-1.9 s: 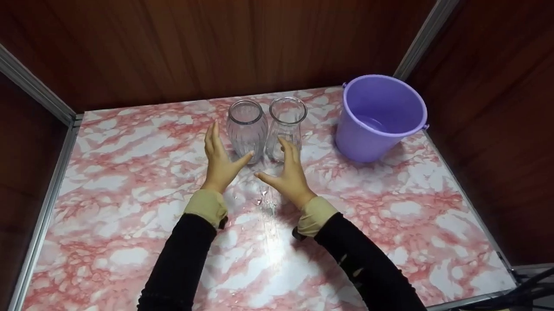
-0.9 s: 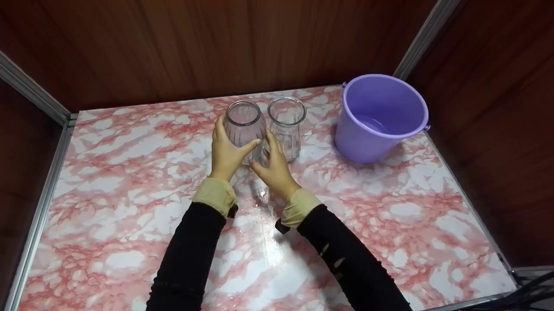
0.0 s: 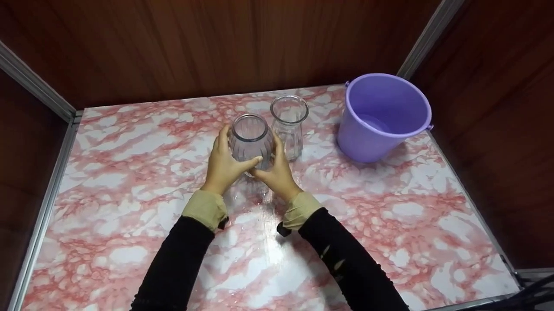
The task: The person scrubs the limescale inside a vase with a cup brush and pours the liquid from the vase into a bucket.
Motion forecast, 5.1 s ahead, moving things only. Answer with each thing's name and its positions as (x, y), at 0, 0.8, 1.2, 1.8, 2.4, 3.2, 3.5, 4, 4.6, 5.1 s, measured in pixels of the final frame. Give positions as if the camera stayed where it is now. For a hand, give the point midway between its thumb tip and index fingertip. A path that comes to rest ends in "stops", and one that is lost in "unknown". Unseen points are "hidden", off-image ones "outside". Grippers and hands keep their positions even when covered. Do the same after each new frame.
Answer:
smoky gray ribbed glass vase: (251, 144) (257, 157) stops
pink-handled cup brush with white sponge head: (214, 171) (214, 171) (214, 171) (214, 171) (216, 182) (205, 168) (199, 171) (196, 171) (186, 153) (212, 133)
left hand: (250, 138) (256, 153) (254, 154) (246, 163) (218, 197) (200, 173) (193, 164) (183, 159) (154, 143) (168, 133)
right hand: (264, 146) (265, 157) stops

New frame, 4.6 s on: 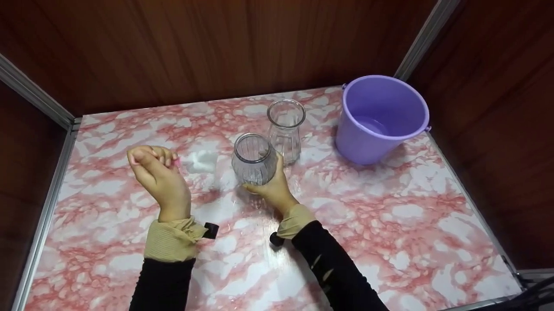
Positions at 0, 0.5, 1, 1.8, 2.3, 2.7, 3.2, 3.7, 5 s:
smoky gray ribbed glass vase: (254, 162) (254, 163) (254, 163) (257, 164) (258, 164) (261, 165) stops
pink-handled cup brush with white sponge head: (182, 162) (206, 142) (236, 141) (252, 149) (248, 129) (258, 130) (266, 137) (262, 144) hidden
left hand: (150, 152) (162, 142) (217, 129) (254, 124) (260, 122) (270, 126) (273, 135) (268, 141) (265, 140)

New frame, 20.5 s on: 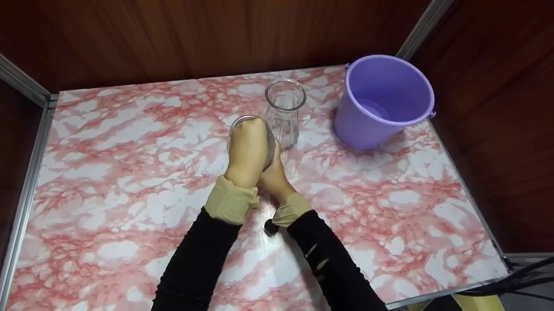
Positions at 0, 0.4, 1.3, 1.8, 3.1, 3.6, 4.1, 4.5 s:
smoky gray ribbed glass vase: (269, 149) (268, 149) (267, 149) (266, 149) (265, 149) (258, 148) (253, 147) (251, 146)
pink-handled cup brush with white sponge head: hidden hidden hidden hidden hidden (259, 133) (247, 137) (245, 134)
left hand: (264, 127) (264, 128) (264, 128) (263, 128) (265, 123) (264, 122) (250, 111) (242, 105)

